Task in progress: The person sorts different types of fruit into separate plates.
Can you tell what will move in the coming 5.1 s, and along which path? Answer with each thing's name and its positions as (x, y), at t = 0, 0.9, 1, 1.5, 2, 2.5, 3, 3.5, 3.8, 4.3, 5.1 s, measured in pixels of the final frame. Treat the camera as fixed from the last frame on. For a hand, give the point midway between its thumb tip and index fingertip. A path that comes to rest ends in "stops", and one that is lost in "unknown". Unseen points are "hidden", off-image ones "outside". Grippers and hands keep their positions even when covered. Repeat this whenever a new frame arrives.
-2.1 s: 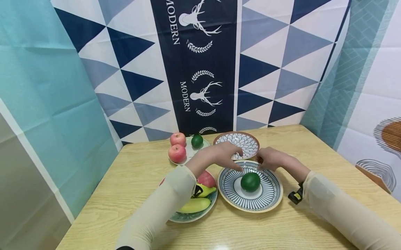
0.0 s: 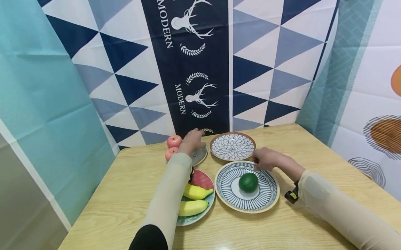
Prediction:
green avocado: hidden hidden hidden (202, 142) (209, 140) (217, 142) (227, 150) (233, 158) (235, 164) (238, 169) (234, 173)
left hand: (210, 139) (206, 144) (206, 144) (210, 142) (218, 139) (227, 144) (238, 152) (243, 162) (245, 167) (248, 173) (246, 169)

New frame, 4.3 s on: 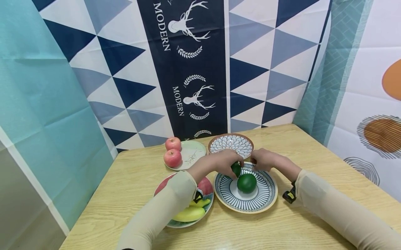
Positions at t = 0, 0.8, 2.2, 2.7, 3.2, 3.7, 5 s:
left hand: (246, 173) (244, 170) (206, 153) (195, 153) (186, 153) (187, 155) (188, 159)
right hand: (260, 169) (260, 168) (259, 169) (259, 169) (259, 169) (259, 169) (260, 160)

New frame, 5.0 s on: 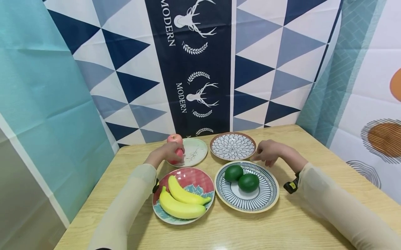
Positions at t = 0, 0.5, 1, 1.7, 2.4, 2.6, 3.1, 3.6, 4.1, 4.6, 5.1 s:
red apple: (176, 155) (176, 155) (176, 154) (176, 155) (195, 137) (207, 134) (227, 138) (238, 143) (241, 146) stops
left hand: (190, 157) (190, 157) (189, 157) (190, 157) (209, 141) (220, 138) (243, 141) (253, 144) (257, 147) (258, 146) (255, 140)
right hand: (262, 160) (262, 142) (259, 144) stops

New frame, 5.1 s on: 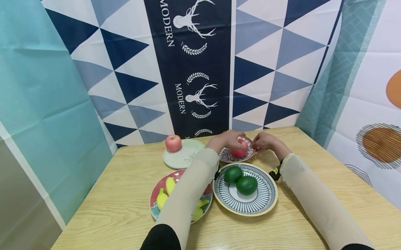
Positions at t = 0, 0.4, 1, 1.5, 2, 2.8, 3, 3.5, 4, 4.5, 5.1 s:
red apple: (174, 143) (174, 143) (174, 143) (174, 143) (175, 145) (175, 144) (176, 145) (177, 143) (185, 137) (196, 135) (211, 138)
left hand: (253, 142) (245, 136) (222, 134) (201, 134) (186, 136) (186, 140) (186, 141) (186, 139) (197, 133) (209, 132) (225, 135)

